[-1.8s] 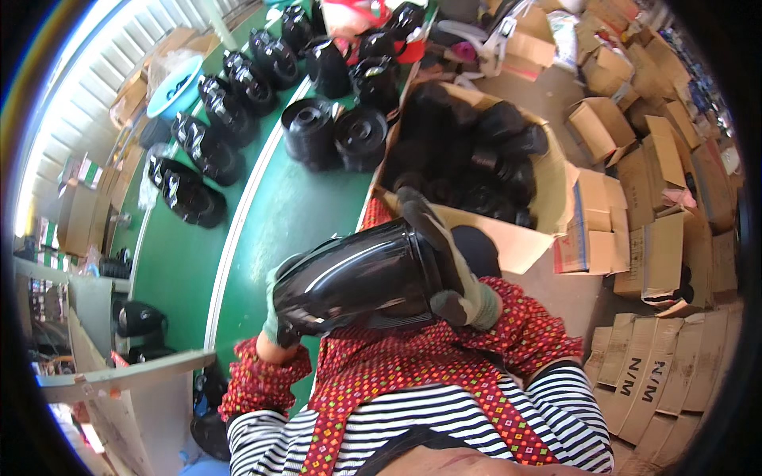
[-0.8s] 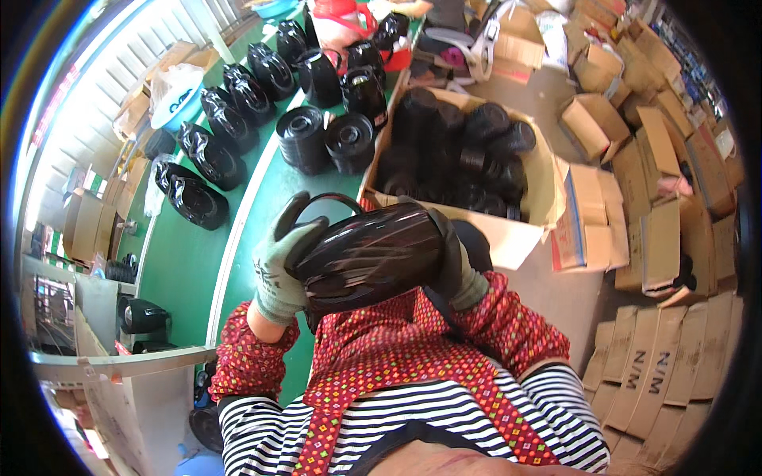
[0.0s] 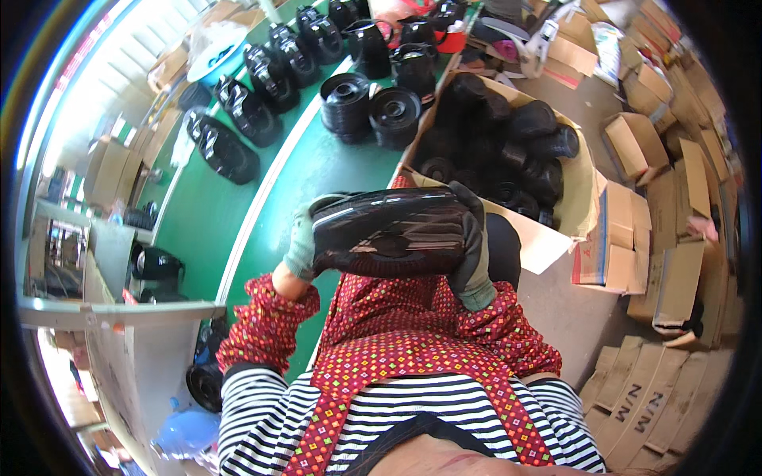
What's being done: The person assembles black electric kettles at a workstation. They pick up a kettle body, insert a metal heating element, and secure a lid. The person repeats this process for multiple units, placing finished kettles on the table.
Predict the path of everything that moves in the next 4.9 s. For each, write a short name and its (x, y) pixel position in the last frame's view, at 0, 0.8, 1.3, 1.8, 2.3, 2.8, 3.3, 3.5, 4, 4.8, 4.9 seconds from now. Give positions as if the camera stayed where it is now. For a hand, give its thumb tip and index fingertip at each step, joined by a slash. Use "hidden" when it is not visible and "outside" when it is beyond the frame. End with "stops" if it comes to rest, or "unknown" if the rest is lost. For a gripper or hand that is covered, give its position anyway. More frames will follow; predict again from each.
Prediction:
black kettle body: (387, 232) (402, 244) (426, 233) (439, 232) (432, 230) (469, 253) (431, 263) (431, 232) (443, 234) (460, 237) (438, 255)
metal T-handle wrench: (333, 220) (333, 220) (333, 220) (333, 220) (333, 220) (331, 231) (354, 214) (398, 189) (412, 196) (434, 207) (437, 208)
black round lid: (464, 232) hidden hidden hidden hidden (499, 210) (430, 236) stops
left hand: (339, 218)/(349, 201) (390, 300)/(410, 239) (404, 282)/(425, 240) (419, 273)/(435, 236) (427, 282)/(399, 181) (365, 276)/(349, 220) (334, 241)/(339, 209) (367, 219)/(381, 181) (481, 234)/(495, 207) (441, 212)/(440, 176) (423, 225)/(429, 195)
right hand: (466, 216)/(448, 190) (437, 291)/(411, 247) (437, 280)/(431, 241) (451, 277)/(442, 237) (492, 219)/(459, 210) (498, 214)/(497, 206) (446, 241)/(438, 229) (440, 199)/(425, 167) (430, 198)/(420, 189) (441, 234)/(437, 201) (434, 231)/(438, 199)

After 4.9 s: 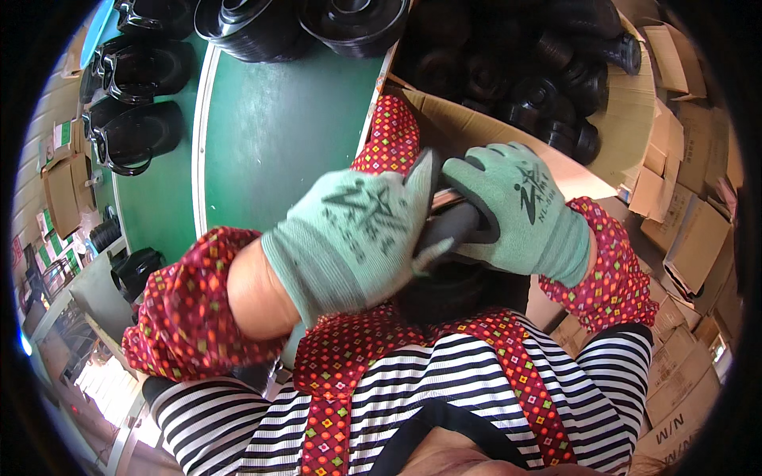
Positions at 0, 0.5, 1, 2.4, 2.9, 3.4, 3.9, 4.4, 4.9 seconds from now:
black kettle body: (443, 292) (432, 270) (433, 285) (115, 162) stops
black kettle body: (141, 268) (141, 268) (141, 268) (141, 268) (137, 259) (151, 240) (313, 234) (342, 279) (257, 270)
metal T-handle wrench: (444, 199) (445, 199) (301, 163) (300, 182) stops
black round lid: (433, 241) (433, 241) (441, 223) hidden hidden hidden hidden hidden hidden
left hand: (421, 239)/(431, 166) (417, 176)/(435, 153) (294, 187)/(284, 174) (153, 171)/(151, 173) (137, 251)/(132, 267) (172, 248)/(157, 246) (227, 230)/(231, 200) (312, 215)/(336, 186) (286, 189)/(294, 167)
right hand: (440, 242)/(446, 177) (455, 214)/(472, 146) (443, 259)/(457, 216) (414, 94)/(400, 91) (377, 98)/(366, 104) (198, 220)/(223, 173) (356, 260)/(329, 180) (353, 305)/(279, 240) (470, 50)/(494, 49)

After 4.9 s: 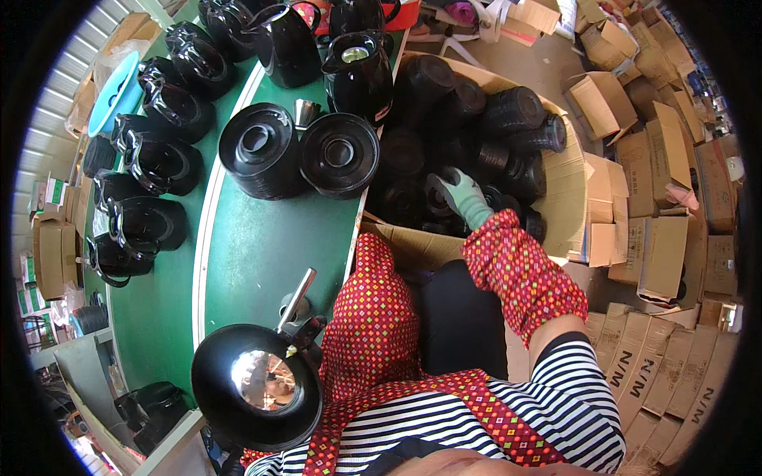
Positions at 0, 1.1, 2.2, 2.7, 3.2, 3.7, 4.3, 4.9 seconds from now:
black kettle body: (258, 383) (260, 378) (260, 348) (269, 371) (277, 385) (318, 362) (370, 386) (392, 409)
stack of black round lids: hidden (401, 173) (375, 231) (318, 233) (299, 238) (298, 250) stops
black round lid: hidden hidden hidden hidden (295, 223) (363, 384) (455, 385) (489, 376)
left hand: (283, 312)/(287, 293) (290, 312)/(288, 295) (265, 329)/(253, 300) (247, 354)/(231, 323) (268, 363)/(248, 330) (311, 359)/(329, 329) (348, 377)/(316, 343) (350, 419)/(314, 393)
right hand: (427, 176)/(446, 171) (415, 149)/(397, 152) (409, 208)/(377, 202) (331, 212)/(326, 200) (293, 252)/(270, 204) (374, 410)/(347, 327) (465, 404)/(444, 331) (476, 369)/(411, 340)

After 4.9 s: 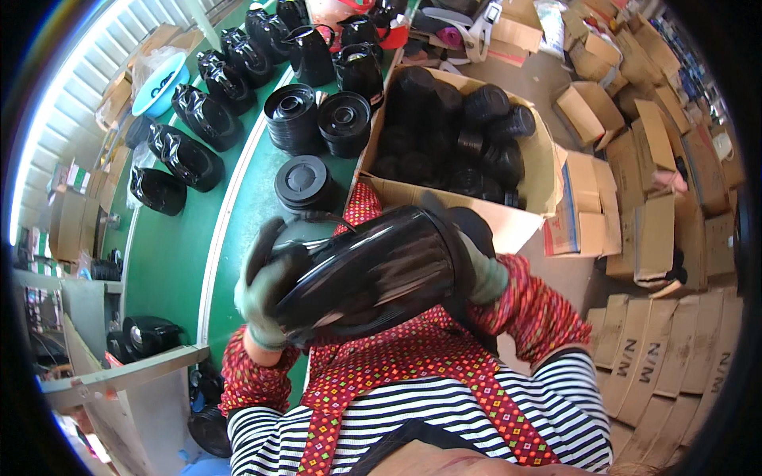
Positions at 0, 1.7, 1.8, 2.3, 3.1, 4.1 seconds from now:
black kettle body: (367, 276) (365, 278) (356, 297) (357, 268) (375, 269) (443, 265)
black round lid: (452, 252) (436, 269) (420, 292) (435, 251) hidden (455, 216)
left hand: (331, 302)/(303, 256) (343, 279)/(341, 247) (360, 288)/(370, 251) (325, 271)/(325, 238) (363, 319)/(373, 263) (301, 274)/(286, 235)
right hand: (433, 229)/(385, 227) (438, 304)/(431, 227) (428, 359)/(394, 283) (443, 258)/(426, 211) (420, 303)/(378, 270) (441, 226)/(447, 212)

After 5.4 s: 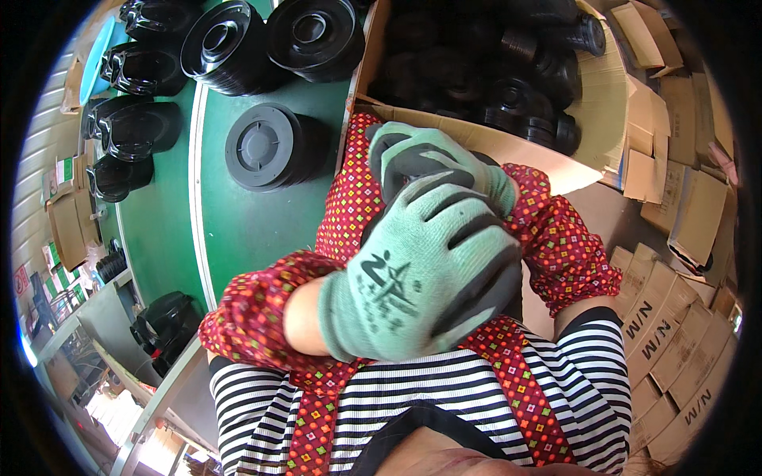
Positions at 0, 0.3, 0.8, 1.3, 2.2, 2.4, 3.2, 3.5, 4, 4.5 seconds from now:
black kettle body: hidden (471, 282) (434, 296) (423, 271) (375, 264) (303, 255) (150, 168) stops
black kettle body: (164, 315) (164, 315) (164, 315) (164, 315) (164, 315) (164, 315) (164, 315) (159, 307) (160, 303) (330, 299)
metal T-handle wrench: hidden hidden (425, 206) (434, 194) (281, 242) (243, 304) stops
black round lid: hidden hidden hidden (421, 238) (436, 144) hidden hidden hidden hidden hidden
left hand: (483, 296)/(510, 250) (424, 340)/(447, 305) (416, 229)/(417, 165) (413, 166)/(426, 146) (302, 260)/(252, 234) (299, 330)/(253, 278) (153, 198)/(139, 222) (166, 279)/(156, 296) (215, 297)/(196, 292) (249, 287)/(254, 247)
right hand: (402, 191)/(397, 181) (416, 203)/(403, 178) (433, 244)/(442, 180) (462, 231)/(460, 162) (458, 195)/(452, 159) (344, 164)/(319, 153) (339, 203)/(331, 201) (322, 221)/(318, 218) (224, 289)/(226, 228) (383, 318)/(339, 209)

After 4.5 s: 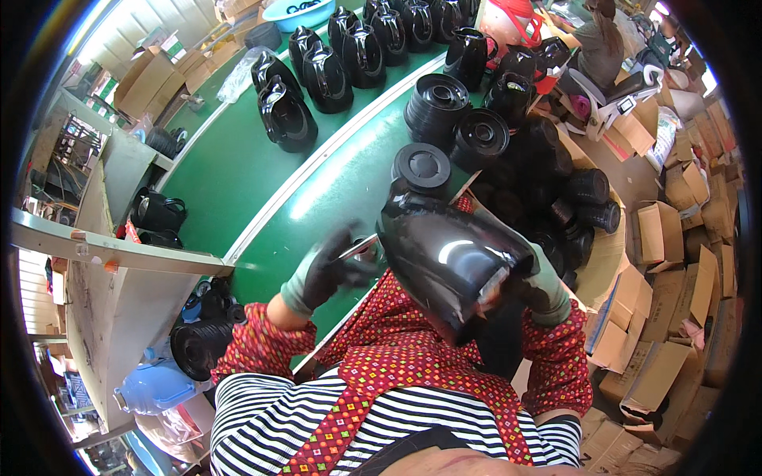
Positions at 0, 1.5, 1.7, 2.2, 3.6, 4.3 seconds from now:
black kettle body: (452, 264) (412, 264) (429, 268) (449, 268) (454, 290) (449, 275)
black round lid: (421, 165) (481, 259) (506, 268) (528, 288) (542, 323) (505, 295)
left hand: (346, 244)/(361, 225) (402, 275)/(423, 257) (411, 286)/(424, 259) (403, 288)/(412, 241) (429, 288)/(450, 257) (396, 228)/(407, 214)
right hand: (490, 283)/(474, 223) (472, 294)/(478, 222) (495, 297)/(502, 229) (506, 314)/(523, 234) (486, 371)/(523, 276) (505, 270)/(506, 241)

